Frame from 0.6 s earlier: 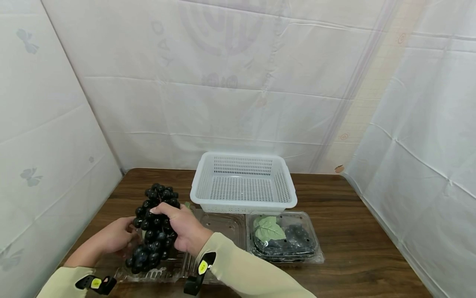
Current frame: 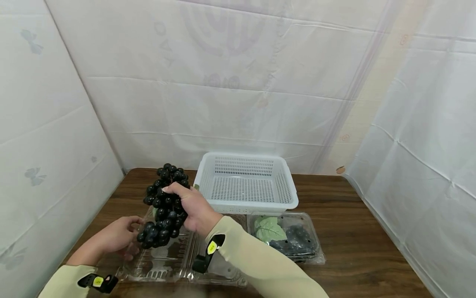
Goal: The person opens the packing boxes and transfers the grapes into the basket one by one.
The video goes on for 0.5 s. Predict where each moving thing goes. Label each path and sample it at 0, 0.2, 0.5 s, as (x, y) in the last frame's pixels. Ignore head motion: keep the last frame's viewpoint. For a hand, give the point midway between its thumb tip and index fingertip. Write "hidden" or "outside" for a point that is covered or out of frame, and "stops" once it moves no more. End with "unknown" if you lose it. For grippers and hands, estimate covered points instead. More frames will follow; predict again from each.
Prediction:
bunch of black grapes: (166, 206) (172, 198) (185, 184)
right hand: (157, 188) (163, 182) (178, 169)

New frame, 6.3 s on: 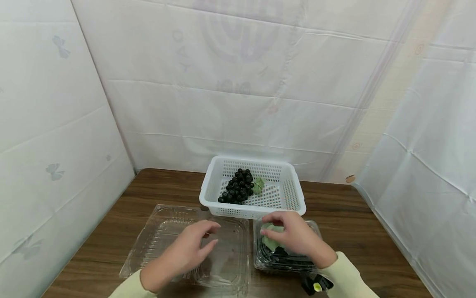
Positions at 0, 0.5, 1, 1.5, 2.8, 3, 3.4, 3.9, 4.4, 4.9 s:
left hand: (212, 236) (233, 250) (244, 252) (249, 252) stops
right hand: (255, 228) (259, 255) (260, 258) (259, 258) (258, 259) (259, 259) (259, 259) (259, 258) (259, 256) (273, 256)

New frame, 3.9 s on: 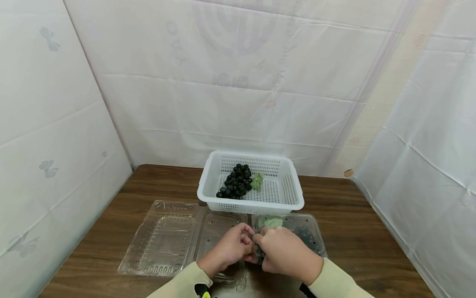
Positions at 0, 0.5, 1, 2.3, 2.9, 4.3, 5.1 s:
bunch of black grapes: (292, 240) (292, 240) (292, 240) (292, 240) (292, 240) (298, 258) (322, 261)
clear plastic clamshell box: (289, 241) (289, 241) (288, 240) (287, 241) (288, 241) (299, 248) (321, 249)
left hand: (248, 243) (250, 243) (250, 245) (250, 244) (250, 245) (262, 261) (286, 268)
right hand: (257, 253) (257, 251) (271, 250) (304, 251) (309, 246) (321, 203) (334, 189)

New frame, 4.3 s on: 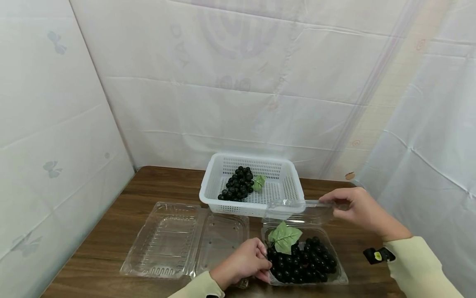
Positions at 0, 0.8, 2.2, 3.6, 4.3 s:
bunch of black grapes: (300, 259) (323, 262) (345, 252) (333, 245) (325, 247)
clear plastic clamshell box: (301, 250) (323, 252) (345, 241) (343, 236) (338, 240)
left hand: (263, 263) (288, 271) (309, 254) (296, 228) (290, 227)
right hand: (323, 206) (336, 192) (360, 184) (381, 202) (389, 228)

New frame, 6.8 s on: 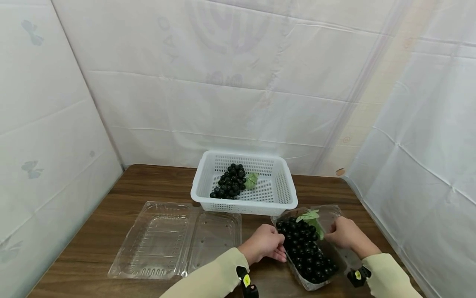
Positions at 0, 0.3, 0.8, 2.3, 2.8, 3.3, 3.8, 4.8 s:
bunch of black grapes: (305, 248) (296, 250) (280, 250) (270, 249) stops
clear plastic clamshell box: (314, 247) (307, 249) (294, 250) (285, 251) stops
left hand: (275, 243) (267, 241) (251, 236) (241, 237) (242, 240) stops
right hand: (327, 238) (321, 241) (307, 249) (281, 242) (275, 235) (268, 239) (258, 239) (260, 236)

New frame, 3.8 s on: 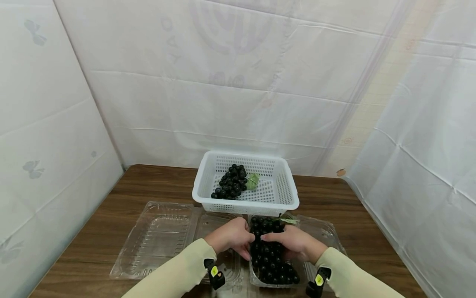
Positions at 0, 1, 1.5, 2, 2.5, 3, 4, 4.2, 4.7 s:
bunch of black grapes: (271, 250) (271, 249) (271, 250) (272, 247) (273, 245) (279, 241) (286, 229) (286, 224) (284, 209)
right hand: (259, 239) (261, 236) (257, 239) (257, 232) (259, 231) (264, 227) (271, 213) (271, 210) (271, 197)

